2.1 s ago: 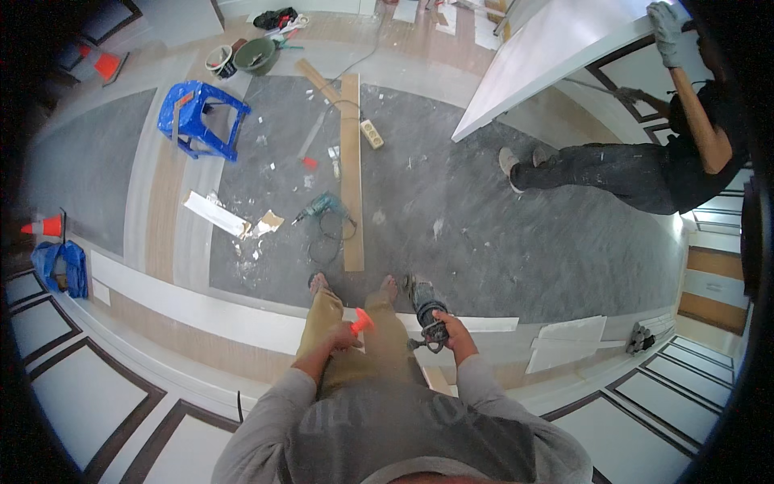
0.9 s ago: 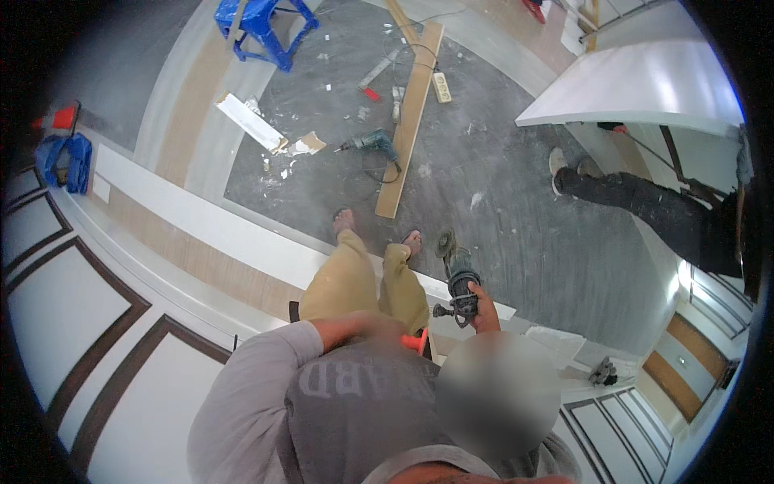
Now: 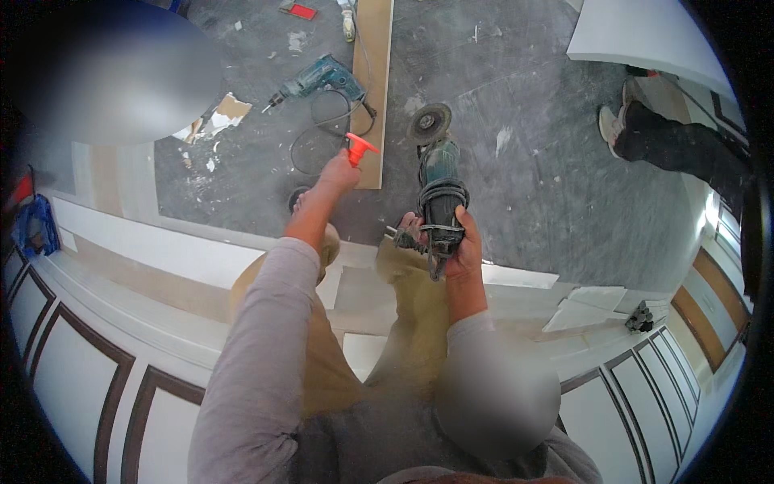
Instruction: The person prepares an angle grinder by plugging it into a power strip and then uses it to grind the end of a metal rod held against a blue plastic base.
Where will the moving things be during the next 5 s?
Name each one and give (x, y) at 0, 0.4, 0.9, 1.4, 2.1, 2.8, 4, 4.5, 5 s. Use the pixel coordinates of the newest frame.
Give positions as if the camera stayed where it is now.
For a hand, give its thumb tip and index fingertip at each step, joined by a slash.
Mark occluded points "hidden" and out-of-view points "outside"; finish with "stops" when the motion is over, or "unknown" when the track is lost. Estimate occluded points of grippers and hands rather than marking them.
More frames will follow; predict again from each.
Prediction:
teal angle grinder with power cord: (440, 185) (453, 124) (481, 142) (489, 162) (453, 110) (439, 113) (412, 101) (426, 107) (432, 108)
metal chisel with orange handle: (353, 156) (404, 149) (416, 150) (403, 159) stops
left hand: (354, 166)/(349, 156) (403, 150)/(403, 143) (415, 136)/(411, 133) (459, 139)/(507, 117) (450, 99)/(473, 79) (460, 128)/(455, 81) (403, 89)/(415, 63) (442, 121)/(436, 81) (458, 136)/(450, 93)
right hand: (464, 205)/(438, 201) (479, 153)/(448, 140) (493, 193)/(464, 157) (497, 217)/(476, 174) (490, 187)/(495, 166) (488, 163)/(486, 159) (490, 169)/(498, 160) (496, 160)/(500, 150) (490, 149)/(491, 147)

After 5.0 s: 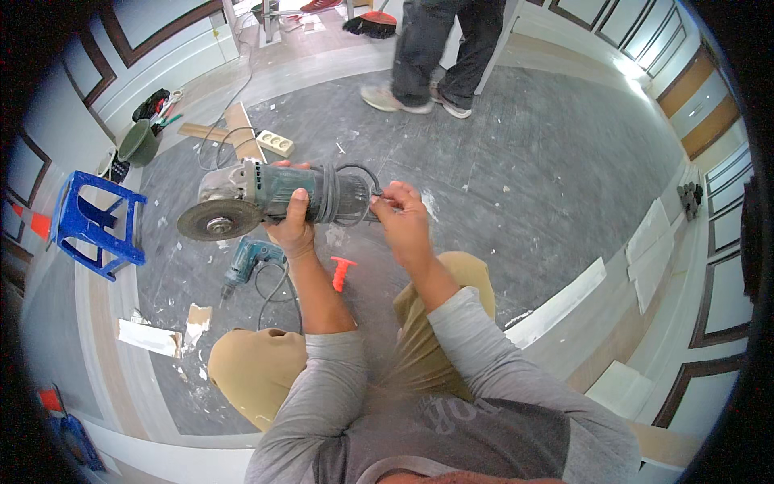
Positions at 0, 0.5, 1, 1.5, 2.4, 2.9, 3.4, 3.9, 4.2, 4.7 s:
teal angle grinder with power cord: (284, 194) (293, 192) (265, 195) (282, 190) (248, 206) (215, 226) (237, 208) (226, 215) (229, 211) (237, 222)
left hand: (302, 188)/(276, 166) (271, 199)/(285, 163) (273, 188)/(252, 174) (282, 180)/(269, 168) (223, 206)/(233, 188) (222, 209)/(198, 216) (216, 209)/(221, 188) (214, 211)/(215, 193) (205, 220)/(214, 196) (237, 215)/(227, 205)
right hand: (375, 196)/(378, 196) (411, 198)/(415, 200) (359, 283)/(348, 265) (386, 204)/(386, 205) (454, 166)/(452, 174) (511, 151)/(509, 149) (368, 202)/(369, 175) (407, 176)/(407, 182) (435, 185)/(441, 193) (504, 158)/(500, 162)

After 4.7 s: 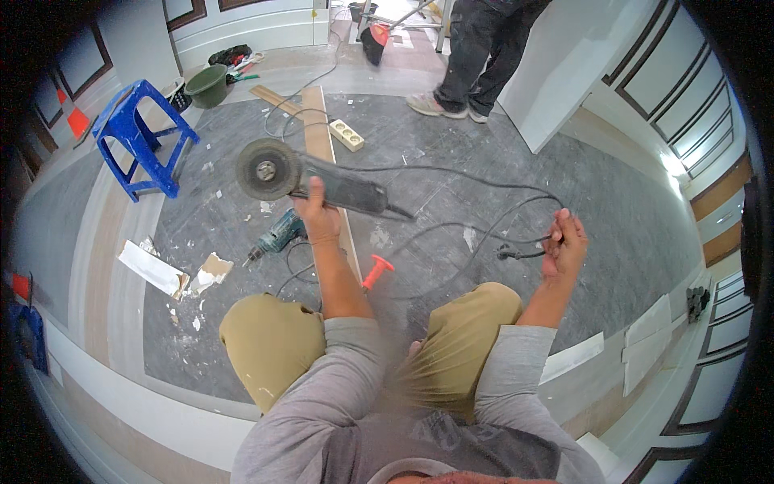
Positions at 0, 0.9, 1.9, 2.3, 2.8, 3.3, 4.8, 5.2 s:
teal angle grinder with power cord: (317, 184) (437, 249) (436, 279) (439, 284) (440, 271) (441, 281) stops
left hand: (314, 178)/(303, 167) (447, 263)/(430, 216) (448, 291)/(420, 267) (452, 294)/(422, 271) (454, 280)/(423, 261) (447, 286)/(419, 265) (467, 163)/(470, 155) (369, 217)/(366, 217)
right hand: (563, 210)/(558, 213) (683, 118)/(670, 104) (640, 294)/(635, 295) (659, 296)/(655, 297) (675, 227)/(670, 215) (530, 180)/(527, 176) (475, 168)/(472, 171) (476, 210)/(476, 211)

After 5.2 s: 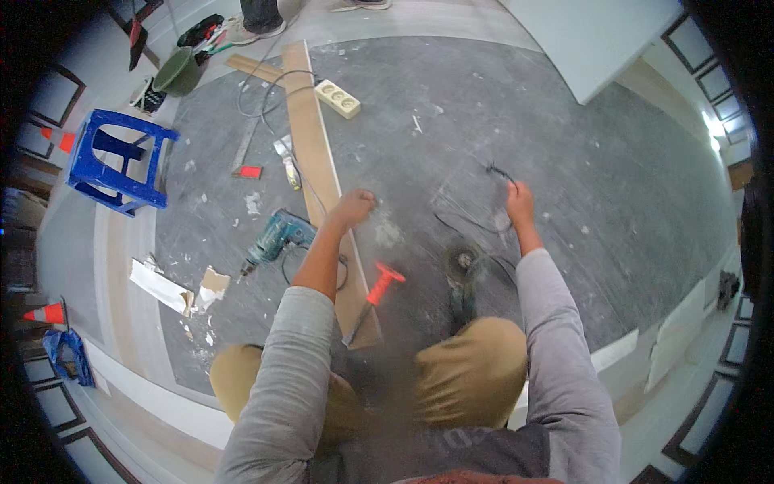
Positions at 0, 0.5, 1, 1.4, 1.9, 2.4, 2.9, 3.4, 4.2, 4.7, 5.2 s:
teal angle grinder with power cord: (461, 288) (461, 288) (461, 288) (461, 288) (461, 288) (461, 288) (463, 279) (469, 260) (318, 318) hidden (140, 423)
cream three-socket power strip: (337, 98) (337, 98) (331, 88) (385, 131) (403, 181) stops
left hand: (373, 200)/(371, 197) (345, 131)/(337, 107) (352, 101)/(313, 96) (400, 157)/(372, 142) (411, 218)/(387, 198) (453, 272)/(437, 258) (483, 290)/(452, 272) (483, 260)/(448, 230) (415, 177)/(290, 116) (457, 117)/outside (186, 284)/(202, 216)
right hand: (510, 182)/(510, 181) (498, 196)/(501, 177) (499, 200)/(498, 188) (499, 198)/(499, 188) (500, 189)/(499, 181) (645, 145)/(640, 138) unknown

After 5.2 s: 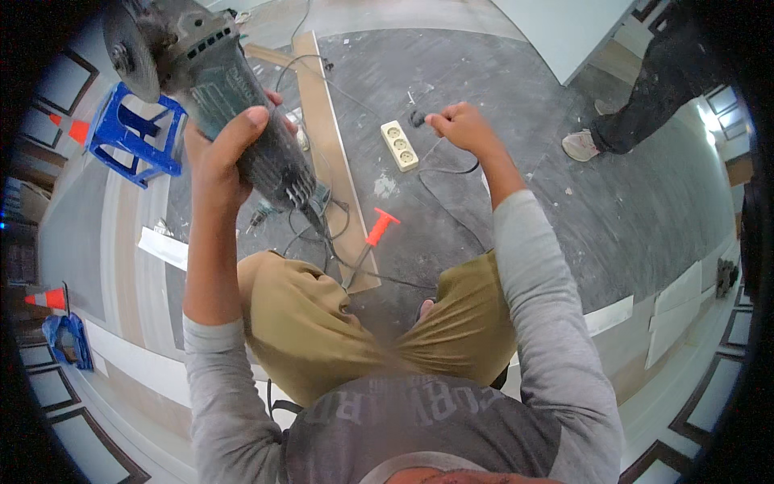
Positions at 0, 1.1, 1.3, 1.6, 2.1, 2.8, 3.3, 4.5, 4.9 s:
teal angle grinder with power cord: (230, 109) (231, 142) (228, 143) (225, 144) (227, 130) (240, 139) (319, 161) (190, 135) (194, 193)
left hand: (259, 109)/(268, 94) (240, 157)/(251, 161) (238, 158)/(250, 162) (237, 160)/(249, 162) (252, 158)/(260, 160) (289, 157)/(276, 144) (361, 160)/(346, 141) (279, 158)/(216, 129) (255, 197)/(206, 185)
right hand: (428, 122)/(441, 129) (414, 152)/(419, 149) (413, 157)/(418, 150) (410, 157)/(417, 149) (414, 155)/(414, 153) (386, 143)/(397, 138) (365, 118)/(321, 130) (262, 78)/(227, 108) (226, 134)/(196, 169)

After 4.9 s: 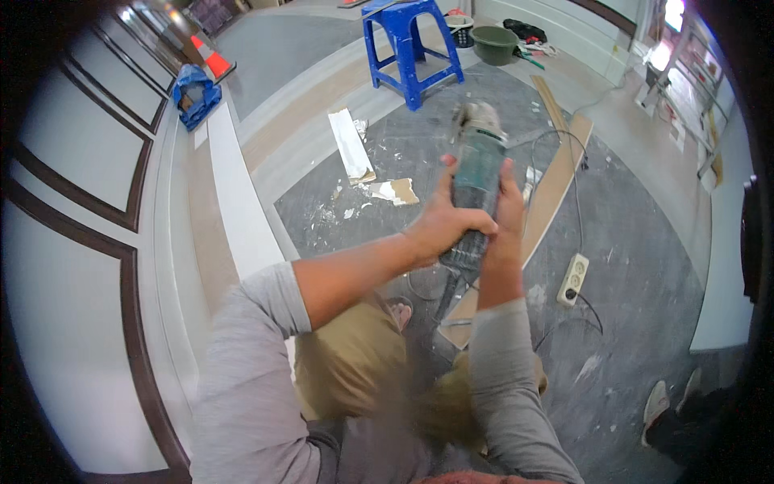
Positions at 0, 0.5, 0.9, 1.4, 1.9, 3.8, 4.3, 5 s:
teal angle grinder with power cord: (476, 184) (448, 208) (413, 240) (394, 253) (390, 258) (528, 265) (602, 289) (620, 303)
metal chisel with orange handle: (507, 318) (507, 318) (507, 318) (507, 318) (507, 318) (495, 314) (460, 272) (481, 204)
teal electric drill: (478, 217) (478, 217) (478, 217) (478, 217) (478, 217) (478, 217) (478, 217) (461, 185)
left hand: (494, 228)/(459, 167) (462, 261)/(432, 215) (439, 283)/(430, 256) (419, 283)/(407, 261) (413, 285)/(401, 265) (487, 312)/(486, 312) (457, 265)/(455, 266) (482, 196)/(476, 193)
right hand: (513, 158)/(468, 150) (478, 177)/(446, 178) (432, 208)/(411, 215) (402, 223)/(389, 234) (397, 227)/(385, 236) (514, 264)/(520, 258) (606, 269)/(602, 266) (628, 288)/(624, 283)

